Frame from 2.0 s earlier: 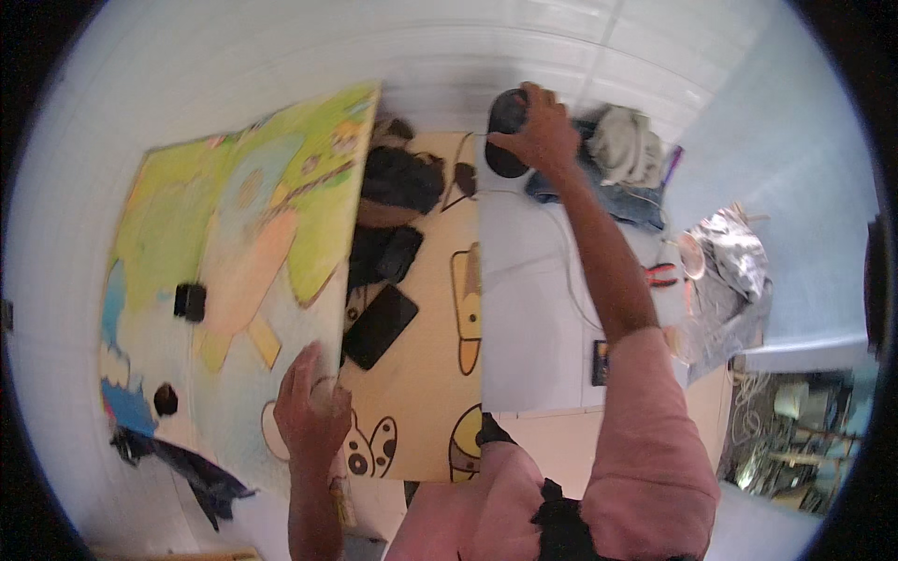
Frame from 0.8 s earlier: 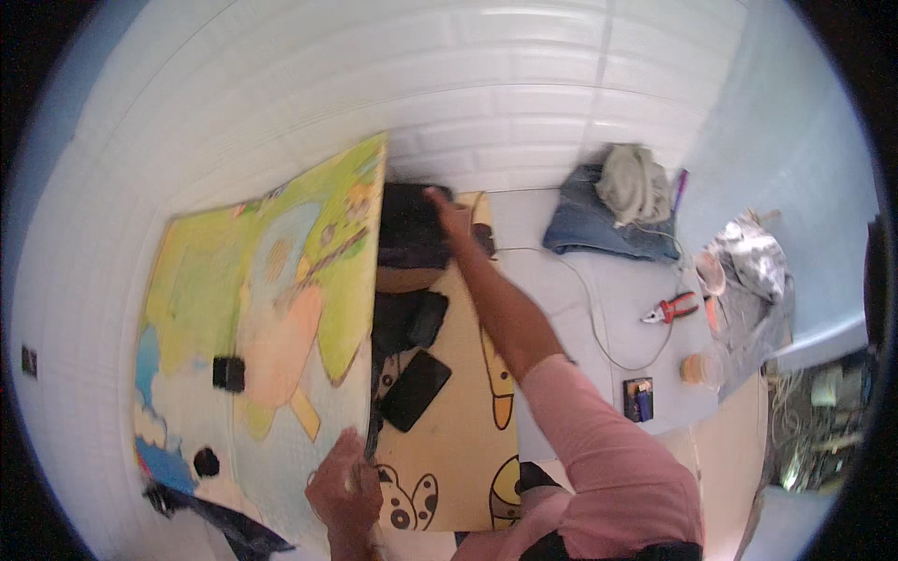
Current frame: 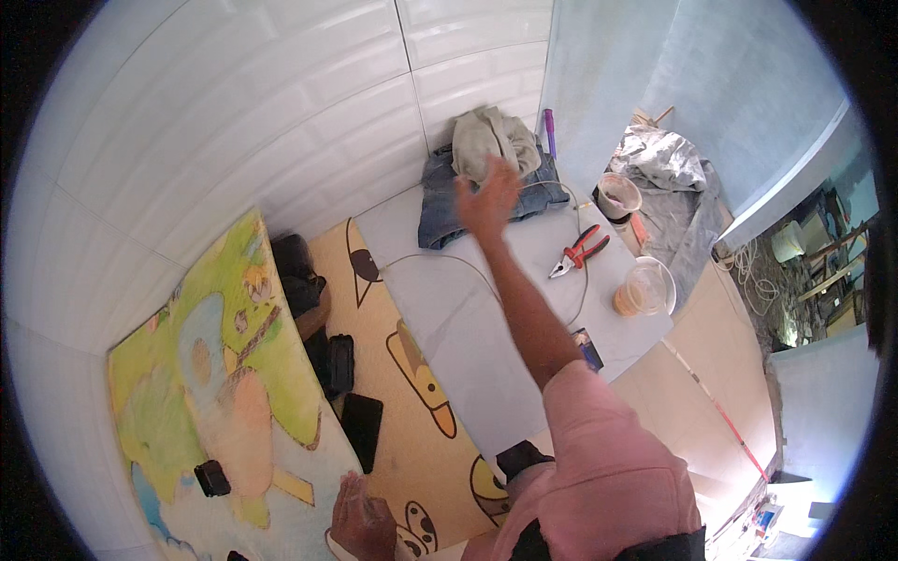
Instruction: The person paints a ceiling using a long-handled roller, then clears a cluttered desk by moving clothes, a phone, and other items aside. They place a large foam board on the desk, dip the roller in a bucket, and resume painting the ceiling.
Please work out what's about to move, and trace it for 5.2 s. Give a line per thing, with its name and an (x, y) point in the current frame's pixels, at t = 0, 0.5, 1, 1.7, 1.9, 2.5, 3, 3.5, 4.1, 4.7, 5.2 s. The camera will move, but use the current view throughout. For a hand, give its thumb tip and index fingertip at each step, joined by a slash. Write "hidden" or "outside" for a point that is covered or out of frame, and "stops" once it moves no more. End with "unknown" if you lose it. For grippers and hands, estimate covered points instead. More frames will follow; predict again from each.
colorful cartoon foam mat: (217, 414) (224, 416) (225, 430) (225, 440) (224, 445) (226, 438) (226, 435) (233, 427) (234, 432) (234, 440) (237, 439)
crumpled gray cloth: (494, 142) (483, 150) (475, 159) (468, 163) (451, 158) (326, 252) (352, 256) stops
white charger with cable: hidden hidden hidden hidden hidden (346, 244) (348, 247) (305, 346) (332, 357) stops
red-handled pliers: (578, 252) (578, 252) (578, 252) (578, 252) (578, 252) (578, 252) (578, 252) (578, 252) (565, 249) (383, 353) (345, 347)
left hand: (367, 497)/(356, 480) (368, 503)/(359, 486) (374, 516)/(368, 496) (363, 520)/(350, 498) (363, 520)/(350, 497) (365, 519)/(349, 496) (356, 515)/(339, 495) (352, 506)/(332, 489) (364, 497)/(346, 476) (367, 501)/(350, 478) (370, 494)/(356, 471)
right hand: (453, 183)/(482, 162) (477, 147)/(518, 154) (467, 175)/(510, 141) (465, 182)/(501, 150) (443, 182)/(478, 141) (354, 263)/(351, 236) (350, 264)/(365, 234) (302, 353)/(307, 326) (539, 272)/(556, 253) (388, 374)/(385, 356) (467, 389)/(470, 329)

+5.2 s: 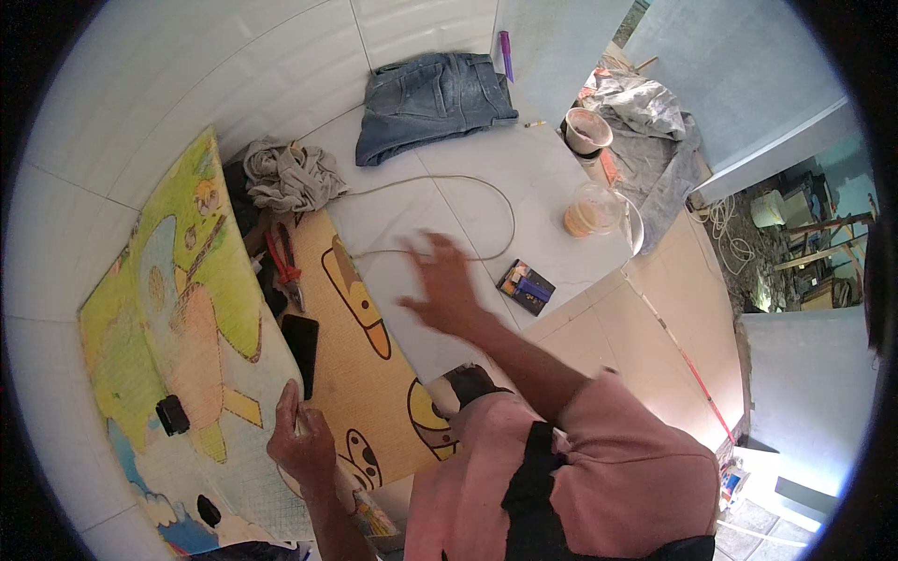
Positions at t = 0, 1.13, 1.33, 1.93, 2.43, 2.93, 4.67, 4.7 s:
colorful cartoon foam mat: (180, 358) (170, 365) (172, 360) (199, 418) (206, 458) (199, 442) (214, 362) (214, 359)
folded blue jeans: (435, 104) (426, 99) (451, 84) (340, 270) (314, 368) stops
dark fabric bag: (253, 554) (253, 554) (253, 554) (253, 554) (253, 554) (246, 529) (216, 526) (216, 526)
left hand: (304, 411)/(289, 385) (323, 405)/(307, 382) (326, 392)/(305, 368) (324, 374)/(290, 345) (285, 511)/(267, 516) outside (234, 529)/(228, 517) (236, 534)/(230, 524)
right hand: (404, 302)/(405, 238) (446, 92)/(455, 113) (469, 67)/(474, 69) (354, 243)/(361, 205) (330, 199)/(346, 161) (242, 528)/(215, 529) (242, 505)/(226, 510) (242, 505)/(226, 511)

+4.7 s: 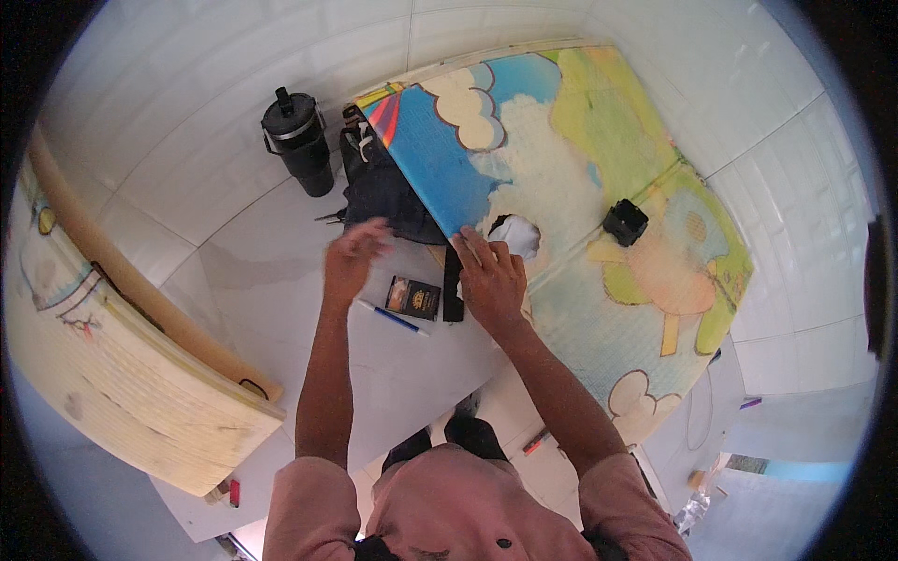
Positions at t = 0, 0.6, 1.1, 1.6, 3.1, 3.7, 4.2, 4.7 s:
colorful cartoon foam mat: (592, 236) (600, 207) stops
dark fabric bag: (382, 192) (392, 196) (316, 268) (316, 268) hidden hidden hidden hidden
blue and white pen: (394, 317) (408, 311) (362, 343) (362, 343) hidden hidden hidden hidden
dark cigarette pack: (413, 297) (415, 290) (378, 329) (378, 329) hidden hidden hidden hidden
yellow folding foam mat with animal prints: (126, 358) (126, 358) (86, 372) (102, 433) hidden hidden outside outside
left hand: (382, 231)/(375, 215) (380, 233)/(357, 223) (178, 331)/(124, 334) (127, 506)/(81, 496) unknown
right hand: (469, 266)/(461, 239) (427, 326)/(417, 310) (235, 340)/(229, 287) (184, 320)/(183, 303) unknown

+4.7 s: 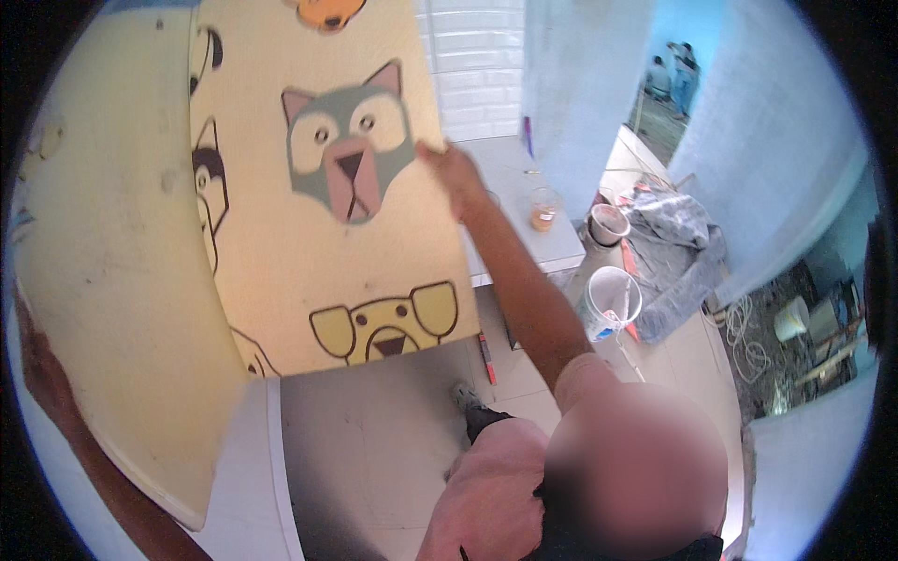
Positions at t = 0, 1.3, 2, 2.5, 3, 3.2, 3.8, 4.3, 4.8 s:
yellow folding foam mat with animal prints: (217, 224) (291, 269) (283, 282) (272, 287) (275, 280) (288, 284) (329, 254) (312, 250) (261, 243)
clear plastic drink cup: (543, 210) (543, 210) (505, 164) (475, 139) (480, 144) (501, 145) (631, 213) (661, 337) (621, 243)
left hand: (38, 330)/(25, 300) (348, 274)/(304, 247) (321, 362)/(317, 385) (315, 373)/(315, 376) (312, 293)/(293, 325) (322, 303)/(301, 331) (520, 258)/(513, 225) (471, 259)/(458, 226) (358, 228)/(314, 238)
right hand: (417, 143)/(418, 142) (507, 216)/(545, 193) (491, 171)/(514, 155) (464, 150)/(490, 127) (472, 152)/(494, 125) (489, 154)/(513, 126) (610, 222)/(656, 185) (641, 352)/(691, 312) (613, 261)/(643, 213)

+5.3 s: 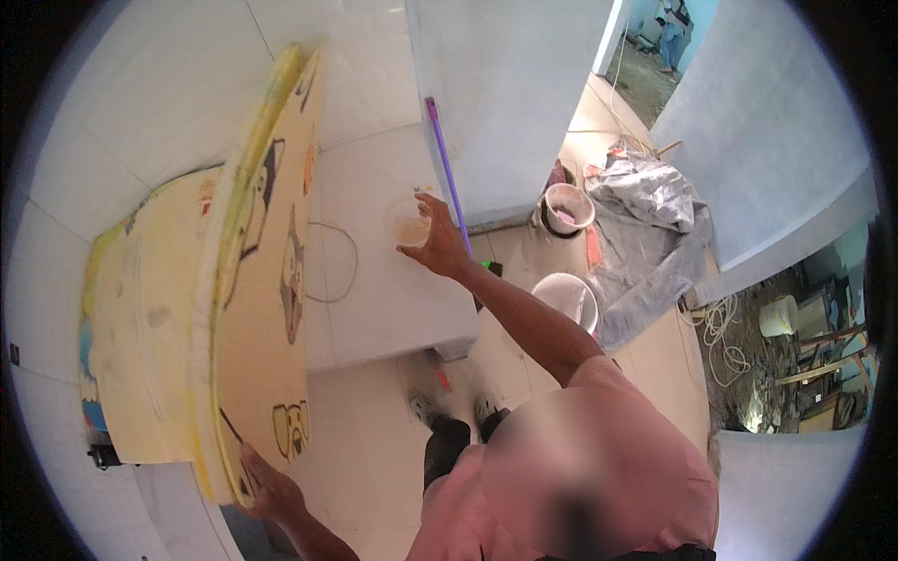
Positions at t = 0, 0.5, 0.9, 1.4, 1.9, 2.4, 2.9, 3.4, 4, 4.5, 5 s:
yellow folding foam mat with animal prints: (224, 302) (253, 316) (272, 313) (289, 301) (256, 307) stops
clear plastic drink cup: (410, 223) (439, 140) (515, 167) (566, 285) (375, 461) (214, 540) outside outside outside outside outside
left hand: (239, 445)/(236, 446) (276, 480)/(269, 479) (428, 444)/(409, 424) (486, 392)/(474, 377) (449, 469)/(408, 445) (260, 514)/(229, 509) (244, 548)/(239, 554) outside (378, 550)/(389, 557) (370, 560)/outside (382, 546)/(387, 551)
right hand: (403, 248)/(423, 193) (432, 156)/(458, 118) (504, 191)/(535, 141) (555, 306)/(585, 243) (411, 448)/(390, 386) (250, 529)/(207, 497) outside/(207, 558) outside (338, 552)/(324, 559) (340, 557)/(321, 560) (358, 542)/(346, 544)

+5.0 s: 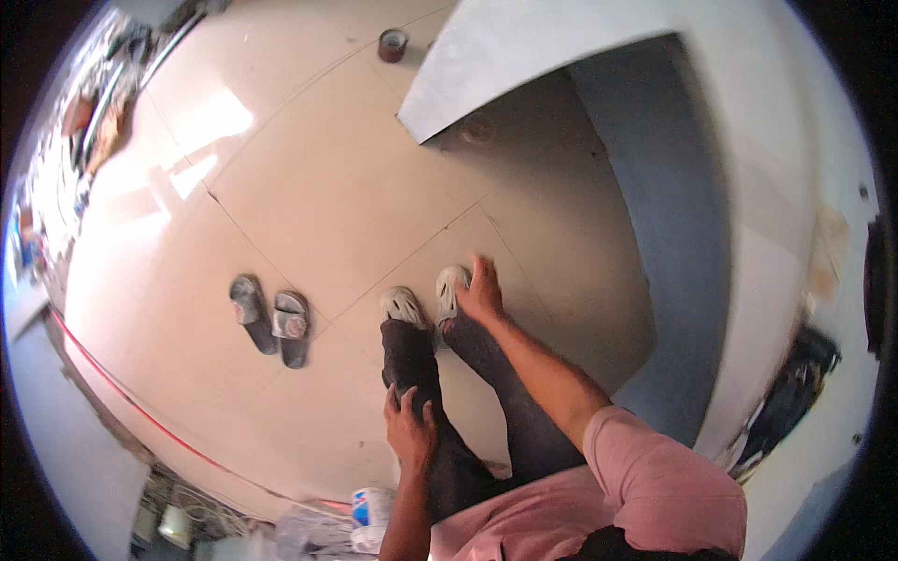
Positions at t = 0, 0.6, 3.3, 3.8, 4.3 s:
left hand: (428, 408)/(413, 391) (537, 466)/(528, 461) unknown
right hand: (454, 281)/(473, 252) (662, 514)/(674, 500) outside outside outside

